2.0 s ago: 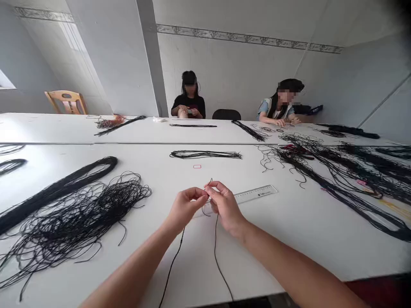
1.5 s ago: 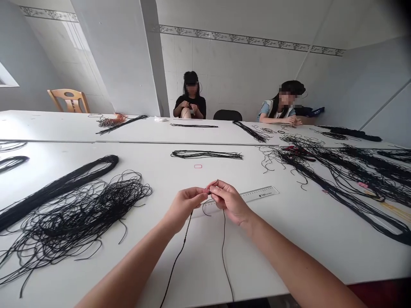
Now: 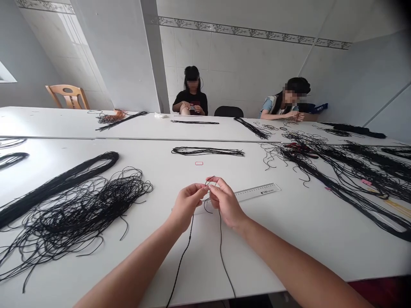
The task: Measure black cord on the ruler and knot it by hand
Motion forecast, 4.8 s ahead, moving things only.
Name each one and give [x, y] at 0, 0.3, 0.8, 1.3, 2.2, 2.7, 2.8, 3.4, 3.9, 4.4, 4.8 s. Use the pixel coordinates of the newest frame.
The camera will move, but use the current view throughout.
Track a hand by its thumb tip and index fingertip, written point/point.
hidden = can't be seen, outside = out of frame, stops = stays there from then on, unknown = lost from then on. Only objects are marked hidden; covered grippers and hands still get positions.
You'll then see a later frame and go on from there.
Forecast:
thin black cord: [208, 187] [208, 186] [205, 184] [207, 185] [209, 187] [201, 186] [199, 186] [206, 185] [209, 188] [209, 190] [212, 187]
left hand: [208, 187]/[209, 192] [208, 187]/[208, 191] [204, 184]/[203, 190] [200, 183]/[207, 185] [208, 187]/[210, 192] [200, 181]/[200, 186] [199, 181]/[197, 188] [203, 182]/[211, 190] [205, 184]/[212, 191] [213, 194]/[212, 202] [210, 189]/[209, 195]
right hand: [211, 186]/[208, 183] [210, 188]/[207, 182] [207, 193]/[203, 181] [214, 187]/[210, 180] [212, 188]/[211, 179] [205, 194]/[204, 200] [203, 198]/[201, 204] [213, 181]/[204, 188] [213, 182]/[209, 189] [210, 185]/[210, 192] [216, 179]/[213, 185]

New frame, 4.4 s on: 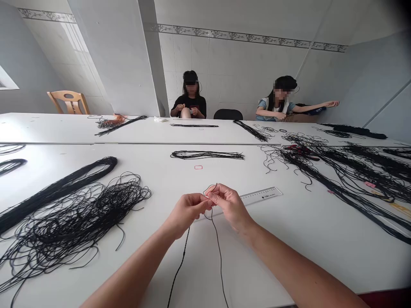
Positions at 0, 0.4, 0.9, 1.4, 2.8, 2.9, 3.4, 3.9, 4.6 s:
thin black cord: [209, 196] [211, 193] [208, 194] [207, 195] [206, 193] [206, 193] [203, 193] [204, 189] [212, 186]
left hand: [213, 200]/[212, 209] [209, 195]/[209, 202] [207, 193]/[207, 199] [205, 199]/[208, 199] [204, 189]/[209, 196] [206, 191]/[208, 196] [202, 192]/[200, 197] [201, 190]/[204, 190] [207, 196]/[206, 206]
right hand: [209, 191]/[209, 198] [215, 185]/[212, 191] [211, 192]/[212, 197] [210, 195]/[210, 198] [205, 195]/[207, 202] [205, 195]/[205, 204] [206, 204]/[203, 211] [211, 192]/[210, 197] [225, 176]/[222, 183]

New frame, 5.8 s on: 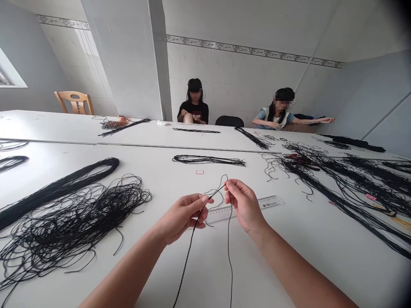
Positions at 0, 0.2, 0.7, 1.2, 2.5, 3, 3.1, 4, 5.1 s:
thin black cord: [216, 191] [216, 192] [212, 197] [211, 198] [221, 191] [219, 192] [218, 191] [223, 181] [186, 232]
left hand: [208, 198]/[212, 206] [210, 201]/[205, 208] [210, 201]/[207, 211] [210, 202]/[208, 210] [200, 190]/[211, 205] [201, 193]/[207, 206] [198, 191]/[204, 204] [184, 192]/[184, 197] outside/[50, 291]
right hand: [229, 182]/[226, 188] [228, 182]/[224, 188] [215, 194]/[212, 198] [215, 193]/[212, 197] [236, 178]/[234, 182] [246, 173]/[245, 176] [247, 172]/[246, 176] [267, 167]/[265, 170] [269, 187]/[263, 187]

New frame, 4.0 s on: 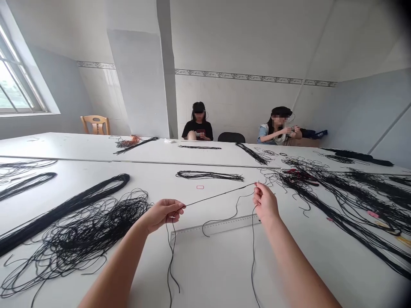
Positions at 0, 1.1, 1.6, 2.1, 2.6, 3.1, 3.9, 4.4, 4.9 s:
thin black cord: [218, 195] [181, 234] [179, 272] [196, 248] [193, 210] [194, 204] outside outside outside
left hand: [183, 205]/[184, 210] [55, 297]/[86, 272] outside [127, 306]/[136, 297] [191, 216]/[187, 224] [176, 216]/[177, 221] outside outside outside
right hand: [257, 183]/[256, 185] [250, 200]/[246, 200] [270, 204]/[263, 201] [219, 222]/[214, 222] [209, 197]/[199, 195] [220, 184]/[216, 186] [243, 242]/[233, 236] outside outside

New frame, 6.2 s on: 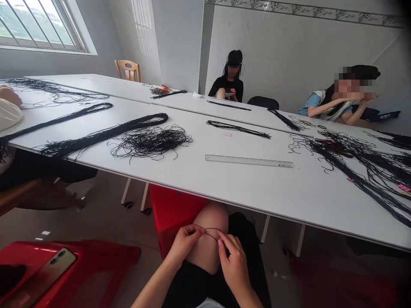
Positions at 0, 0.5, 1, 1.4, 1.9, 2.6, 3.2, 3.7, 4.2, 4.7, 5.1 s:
thin black cord: [211, 233] [209, 229] [207, 232] [206, 226] [206, 225] [206, 222] [205, 220] [205, 217] [206, 217] [206, 216] [196, 226]
left hand: [205, 228]/[206, 234] [202, 227]/[204, 234] [204, 230]/[204, 235] [204, 224]/[203, 230] [205, 222]/[203, 229] [205, 221]/[203, 225] [203, 219]/[203, 222] [205, 216]/[204, 222] [205, 216]/[204, 221] [206, 215]/[204, 220] [197, 228]/[195, 232]
right hand: [221, 241]/[215, 230] [208, 243]/[217, 224] [197, 248]/[213, 222] [195, 242]/[212, 217] [196, 239]/[212, 213] [198, 233]/[213, 208] [201, 224]/[210, 204] [207, 215]/[211, 201] [208, 211]/[212, 199] [210, 207]/[213, 197] [200, 214]/[204, 199]

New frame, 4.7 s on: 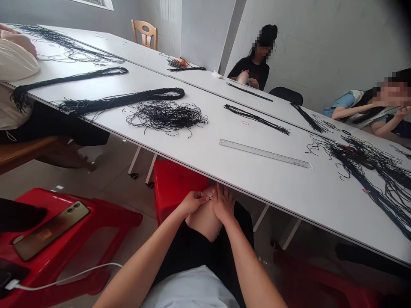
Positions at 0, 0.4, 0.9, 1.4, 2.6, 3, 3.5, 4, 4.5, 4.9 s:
thin black cord: [210, 198] [200, 205] [182, 232] [197, 219] [199, 215] [198, 220] [197, 212] [197, 220] [193, 220] [194, 218]
left hand: [211, 197]/[208, 201] [202, 206]/[198, 210] [183, 238]/[178, 241] [196, 226]/[192, 228] [197, 221]/[192, 225] [197, 221]/[192, 224] [197, 222]/[193, 225] [196, 222]/[191, 224] [193, 220]/[189, 222] [191, 220]/[189, 222]
right hand: [214, 190]/[218, 183] [205, 195]/[210, 182] [186, 214]/[190, 195] [200, 204]/[204, 189] [203, 197]/[209, 183] unknown

